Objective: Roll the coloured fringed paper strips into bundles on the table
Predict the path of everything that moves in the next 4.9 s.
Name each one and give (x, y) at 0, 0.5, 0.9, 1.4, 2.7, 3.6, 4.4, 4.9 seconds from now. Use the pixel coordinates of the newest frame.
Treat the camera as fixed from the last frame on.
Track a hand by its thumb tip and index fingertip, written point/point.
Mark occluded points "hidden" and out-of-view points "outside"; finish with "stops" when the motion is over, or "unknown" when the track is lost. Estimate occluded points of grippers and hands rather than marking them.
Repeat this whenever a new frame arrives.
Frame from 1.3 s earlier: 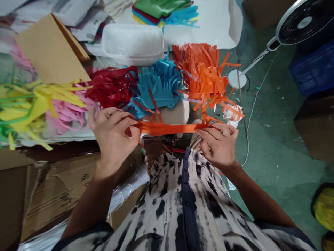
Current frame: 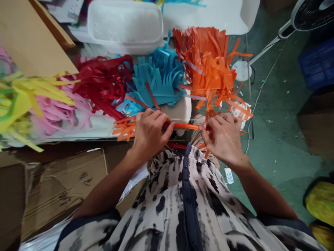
orange fringed paper strip: (186, 126) (190, 127) (189, 126) (189, 128) (185, 131) (180, 132) (183, 140) (190, 141)
left hand: (173, 123)/(168, 127) (180, 132)/(187, 130) (182, 131)/(185, 130) (183, 128)/(181, 129) (175, 129)/(171, 130) (168, 138)/(174, 137) (175, 143)/(183, 137) (201, 148)/(202, 133)
right hand: (201, 127)/(205, 130) (205, 133)/(196, 130) (201, 135)/(197, 130) (197, 131)/(197, 129) (197, 130)/(201, 131) (195, 142)/(186, 134) (193, 142)/(185, 141) (208, 137)/(202, 134)

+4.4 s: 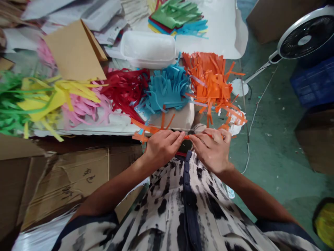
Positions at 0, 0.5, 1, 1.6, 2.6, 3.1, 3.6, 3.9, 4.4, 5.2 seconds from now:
orange fringed paper strip: (187, 137) (195, 132) (187, 145) (205, 116) (161, 115) (144, 115) (149, 118) (160, 131) (172, 138) (179, 141)
left hand: (180, 140)/(187, 135) (204, 135)/(205, 126) (203, 130)/(199, 134) (209, 100)/(202, 97) (162, 86)/(159, 83) (139, 87)/(143, 92) (151, 90)/(152, 93) (167, 101)/(167, 103) (183, 108)/(181, 113) (193, 112)/(190, 117)
right hand: (195, 139)/(189, 138) (209, 130)/(204, 127) (210, 125)/(200, 123) (211, 95)/(203, 79) (165, 72)/(164, 79) (153, 53)/(154, 57) (156, 75)/(154, 77) (170, 93)/(166, 93) (186, 104)/(182, 108) (195, 112)/(191, 111)

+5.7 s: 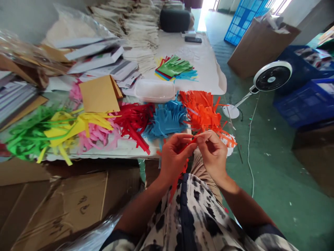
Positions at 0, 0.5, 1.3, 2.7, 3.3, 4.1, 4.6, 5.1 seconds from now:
orange fringed paper strip: (185, 159) (190, 158) (193, 159) (191, 153) stops
left hand: (197, 143)/(192, 140) (200, 143)/(198, 145) (203, 143)/(199, 146) (205, 142)/(203, 141) (207, 146)/(204, 146) (203, 145)/(202, 148) stops
right hand: (199, 138)/(196, 142) (205, 139)/(202, 143) (208, 139)/(205, 140) (208, 141)/(207, 144) (209, 142)/(207, 145) (207, 144)/(205, 145) (206, 145)/(205, 147) (207, 146)/(205, 148)

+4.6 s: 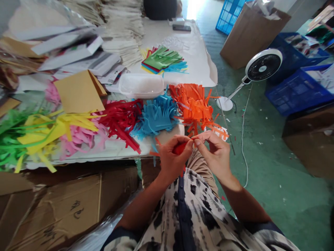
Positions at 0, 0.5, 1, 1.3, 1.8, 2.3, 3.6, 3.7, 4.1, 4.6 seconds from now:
orange fringed paper strip: (181, 149) (182, 149) (180, 150) (181, 153) (180, 151) (180, 151) (264, 74) (253, 83) (219, 109) (219, 109)
left hand: (192, 141)/(191, 144) (194, 142)/(192, 145) (192, 141)/(191, 145) (193, 142)/(191, 145) (194, 143)/(192, 145) (196, 145)/(196, 148) (198, 126)/(199, 128) (200, 120)/(202, 118) (195, 99)/(193, 100) (190, 99)/(188, 104)
right hand: (196, 141)/(195, 143) (197, 142)/(195, 144) (195, 142)/(195, 142) (194, 142)/(194, 144) (199, 139)/(199, 143) (197, 144)/(198, 149) (304, 75)/(295, 70) unknown

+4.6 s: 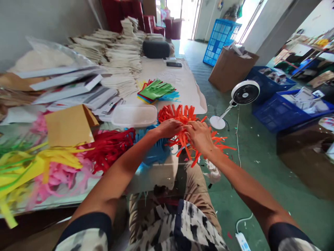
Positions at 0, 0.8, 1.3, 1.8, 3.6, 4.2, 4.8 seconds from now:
orange fringed paper strip: (184, 128) (181, 126) (182, 122) (187, 110) outside (164, 193) (166, 186)
left hand: (183, 128)/(182, 132) (174, 127)/(178, 124) (172, 121)/(176, 116) (176, 123)/(175, 116) (141, 243)/(173, 204) (130, 186)/(128, 174) (170, 201)/(170, 177)
right hand: (186, 131)/(185, 129) (185, 125)/(186, 127) (187, 118)/(186, 121) (192, 94)/(191, 101) (200, 207)/(207, 206) (184, 171)/(188, 170) (181, 188)/(180, 173)

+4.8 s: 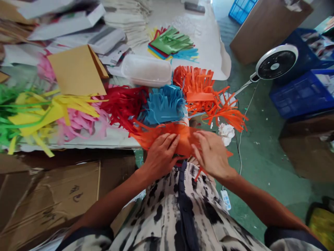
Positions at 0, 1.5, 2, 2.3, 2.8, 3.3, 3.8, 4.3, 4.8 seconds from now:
orange fringed paper strip: (182, 139) (180, 139) (180, 137) (183, 137) (173, 138) (182, 137) (178, 138) stops
left hand: (180, 155)/(182, 136) (170, 137)/(168, 142) (171, 137)/(174, 129) (176, 144)/(183, 144) (143, 141)/(147, 142) (178, 146)/(183, 144) (172, 144)/(174, 144) (167, 136)/(162, 141) (168, 131)/(168, 129)
right hand: (192, 146)/(193, 133) (190, 139)/(196, 146) (189, 136)/(195, 142) (192, 143)/(187, 136) (195, 149)/(191, 145) (191, 145)/(188, 141) (190, 143)/(188, 142) (187, 136)/(191, 140) (187, 136)/(191, 140)

